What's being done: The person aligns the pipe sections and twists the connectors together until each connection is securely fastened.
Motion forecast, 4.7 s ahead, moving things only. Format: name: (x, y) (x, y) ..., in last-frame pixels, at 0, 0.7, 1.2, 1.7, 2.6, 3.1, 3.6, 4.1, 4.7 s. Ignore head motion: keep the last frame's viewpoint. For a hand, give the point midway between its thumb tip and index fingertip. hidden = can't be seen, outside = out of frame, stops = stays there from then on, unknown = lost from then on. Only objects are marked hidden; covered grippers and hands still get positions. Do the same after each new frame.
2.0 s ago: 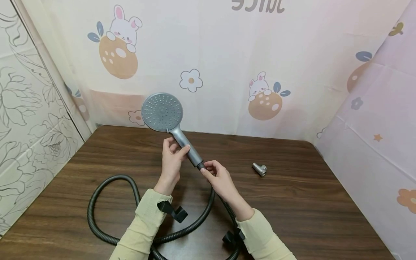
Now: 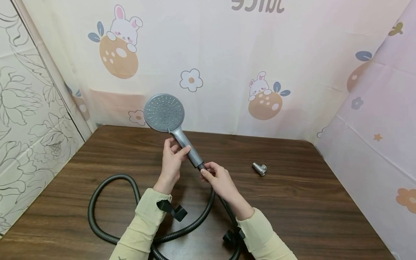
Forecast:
gray shower head: (172, 126) (173, 132) (176, 135) (176, 140) (178, 145) (179, 148) (180, 150) (181, 151) (185, 149)
left hand: (190, 142) (191, 146) (193, 149) (194, 151) (195, 156) (196, 159) (197, 161) (195, 162) (199, 159)
right hand: (207, 170) (211, 168) (215, 168) (216, 168) (218, 171) (218, 173) (218, 173) (218, 172) (223, 168)

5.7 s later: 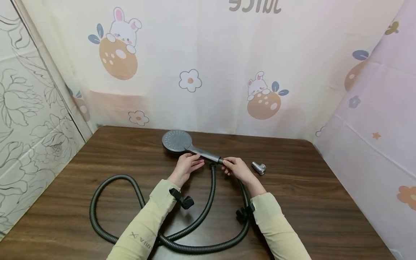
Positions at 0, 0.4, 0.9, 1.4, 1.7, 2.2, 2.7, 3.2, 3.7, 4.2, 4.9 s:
left hand: (201, 154) (205, 154) (206, 153) (206, 152) (207, 151) (205, 154) (211, 161) (215, 162) (217, 164) (219, 165) (220, 167)
right hand: (229, 162) (230, 161) (231, 160) (231, 159) (231, 159) (231, 159) (237, 158) (250, 154) (263, 155) (268, 162) (264, 166)

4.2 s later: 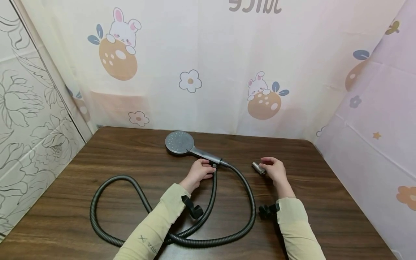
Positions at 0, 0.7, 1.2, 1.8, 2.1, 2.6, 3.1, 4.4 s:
small chrome pipe fitting: (259, 168) (259, 167) (259, 165) (258, 163) (256, 161) (251, 159) (247, 159) (235, 154)
right hand: (268, 162) (265, 167) (267, 164) (266, 162) (264, 160) (259, 158) (257, 156) (243, 152)

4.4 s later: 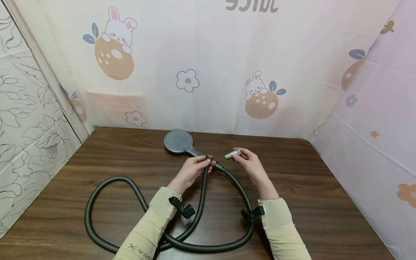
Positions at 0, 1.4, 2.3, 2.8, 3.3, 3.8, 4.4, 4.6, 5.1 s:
small chrome pipe fitting: (233, 154) (225, 150) (221, 148) (219, 149) stops
right hand: (240, 152) (233, 149) (230, 145) (227, 146) (226, 147) stops

